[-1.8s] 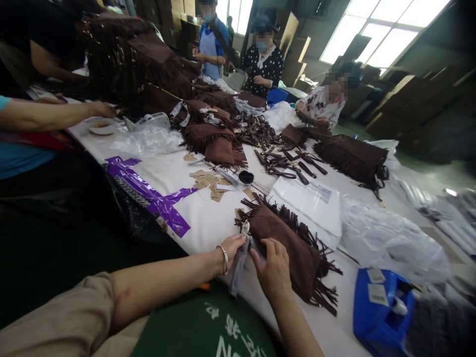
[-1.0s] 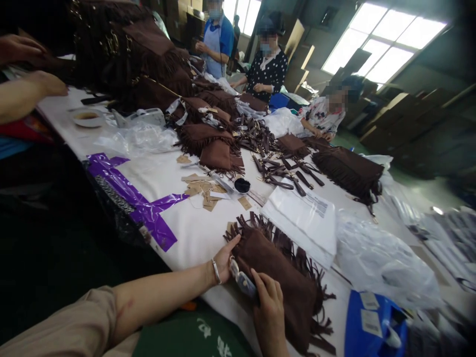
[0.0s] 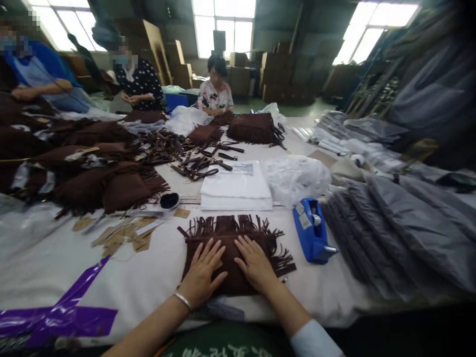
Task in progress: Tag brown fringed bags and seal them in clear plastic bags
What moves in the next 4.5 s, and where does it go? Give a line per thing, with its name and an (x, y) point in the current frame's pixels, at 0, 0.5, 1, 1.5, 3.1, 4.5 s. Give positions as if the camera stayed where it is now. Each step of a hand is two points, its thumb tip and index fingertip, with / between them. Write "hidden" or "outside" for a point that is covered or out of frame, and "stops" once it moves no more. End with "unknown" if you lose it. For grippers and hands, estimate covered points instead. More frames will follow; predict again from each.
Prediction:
brown fringed bag: (231, 260) (266, 263) (265, 266) (276, 272) (201, 190) (197, 188)
left hand: (225, 270)/(226, 247) (234, 293)/(262, 273) (238, 283)/(261, 271) (237, 293)/(263, 278) (219, 234)/(230, 231) (166, 272)/(173, 272)
right hand: (241, 262)/(238, 243) (296, 289)/(290, 276) (312, 288)/(297, 283) (311, 250)/(282, 235) (245, 235)/(236, 231) (258, 259)/(258, 255)

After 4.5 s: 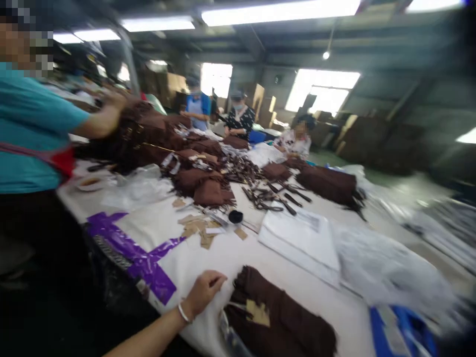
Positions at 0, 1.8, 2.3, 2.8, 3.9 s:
large clear plastic bag: (301, 241) (301, 241) (302, 235) (306, 233) (316, 257)
left hand: (225, 278)/(226, 282) (286, 232)/(285, 227) (290, 222)/(286, 225) (294, 218)/(294, 225) (276, 244)/(277, 248)

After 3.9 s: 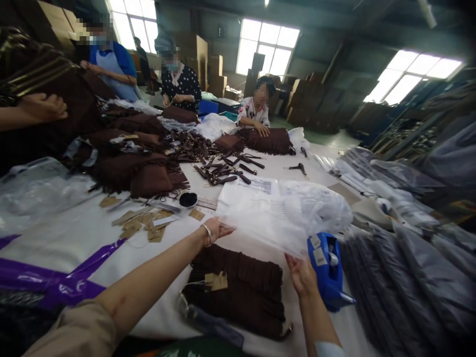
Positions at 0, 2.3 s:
brown fringed bag: (238, 293) (263, 279)
large clear plastic bag: (264, 218) (268, 269)
left hand: (228, 218)/(231, 221) (190, 224)/(200, 229)
right hand: (297, 252)/(297, 244) (362, 286)/(343, 265)

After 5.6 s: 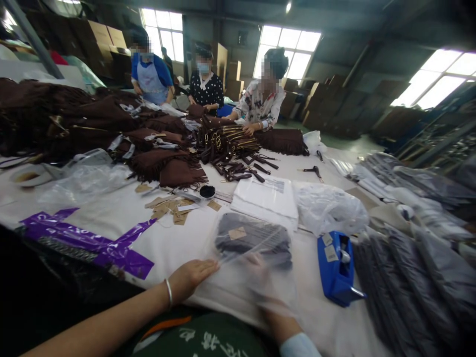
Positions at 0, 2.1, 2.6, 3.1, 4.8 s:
large clear plastic bag: (253, 256) (254, 240) stops
small translucent plastic sleeve: hidden hidden hidden (287, 245) (258, 252)
right hand: (243, 265)/(239, 259) (328, 207)/(330, 208) (351, 196)/(345, 200) (298, 227)/(289, 230) (279, 247)/(265, 253)

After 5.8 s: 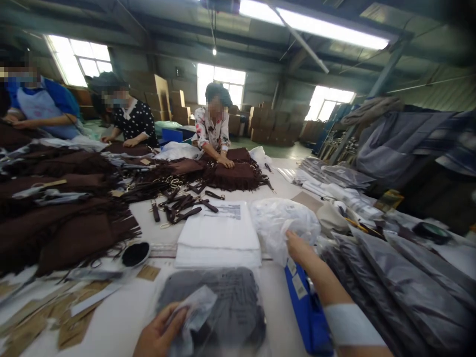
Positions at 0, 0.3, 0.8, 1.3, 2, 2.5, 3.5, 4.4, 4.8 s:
brown fringed bag: (212, 307) (212, 307) (212, 307) (212, 307) (212, 307) (212, 307) outside outside outside
large clear plastic bag: (212, 312) (212, 312) (213, 344) (209, 330) (215, 343) (211, 351) outside outside outside
small translucent plastic sleeve: (193, 312) (209, 355) outside hidden hidden hidden hidden hidden hidden
left hand: (188, 311)/(190, 309) (200, 345)/(208, 344) outside outside outside outside outside outside outside
right hand: (285, 233)/(284, 229) outside/(229, 325) outside unknown

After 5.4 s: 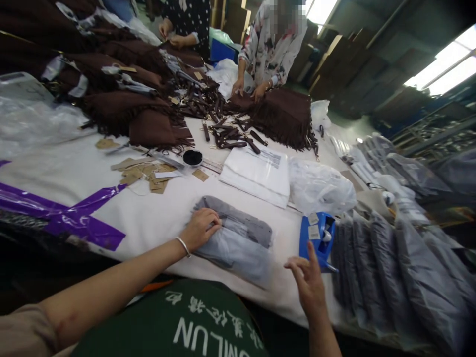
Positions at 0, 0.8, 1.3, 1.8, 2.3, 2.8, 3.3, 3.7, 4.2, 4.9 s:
brown fringed bag: (233, 238) (227, 235) (221, 240) (222, 240) (220, 231) (220, 231) (217, 239) (218, 237) (214, 238) (213, 227)
large clear plastic bag: (233, 241) (227, 238) (220, 243) (222, 242) (220, 233) (220, 233) (217, 241) (218, 240) (214, 240) (213, 229)
strip of clear tape: (299, 256) (251, 228) (215, 220) (212, 212) (204, 223) (206, 229) (199, 224) (200, 221) (200, 218) (199, 227)
left hand: (219, 226)/(217, 227) (217, 226)/(217, 226) (197, 222)/(195, 223) (197, 223)/(194, 224) (191, 227)/(202, 221) (198, 237)/(204, 235) (192, 223)/(187, 224) (192, 223)/(188, 226) (191, 223)/(187, 226) (191, 227)/(200, 217)
right hand: (294, 265)/(311, 248) (251, 234)/(257, 214) (219, 226)/(215, 213) (216, 218)/(211, 198) (210, 231)/(213, 213) (212, 237)/(211, 225) (204, 226)/(209, 229) (207, 227)/(207, 219) (210, 209)/(209, 213) (213, 225)/(208, 227)

